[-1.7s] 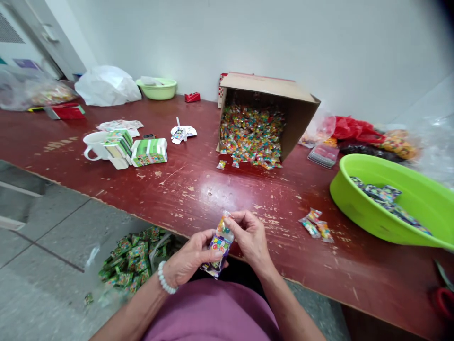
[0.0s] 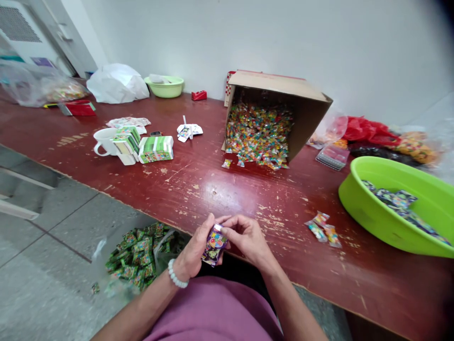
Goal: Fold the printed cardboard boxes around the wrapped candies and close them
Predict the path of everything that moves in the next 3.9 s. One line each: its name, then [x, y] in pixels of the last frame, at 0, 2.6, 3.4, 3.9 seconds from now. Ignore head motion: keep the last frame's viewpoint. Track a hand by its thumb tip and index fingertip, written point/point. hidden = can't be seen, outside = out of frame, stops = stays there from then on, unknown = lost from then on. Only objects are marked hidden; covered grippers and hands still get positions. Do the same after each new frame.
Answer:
purple printed candy box: hidden [195, 179] [206, 242] [213, 227]
flat printed box blank: hidden [211, 176] [213, 188] [213, 188]
left hand: [215, 217]/[230, 219] [200, 179]/[199, 179] [216, 267]/[226, 258] [226, 240]/[221, 228]

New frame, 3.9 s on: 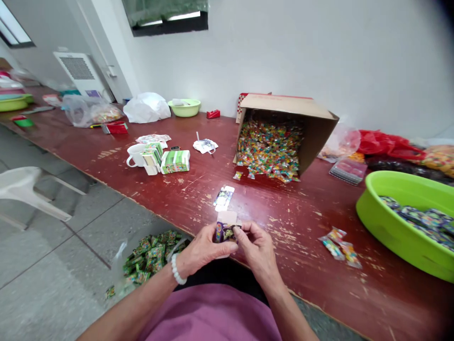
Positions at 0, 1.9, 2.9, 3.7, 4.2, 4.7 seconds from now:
purple printed candy box: [226, 232] [230, 255] hidden [232, 253] [228, 249] [235, 251]
orange and red wrapped candy: [336, 234] [336, 234] [329, 222] [238, 234] [234, 233] [246, 231]
left hand: [237, 245]/[233, 234] [231, 228]/[240, 255] unknown
right hand: [235, 228]/[234, 234] [238, 239]/[234, 241] [331, 214]/[332, 214] [248, 237]/[242, 234] [238, 243]/[236, 237] [254, 226]/[253, 228]

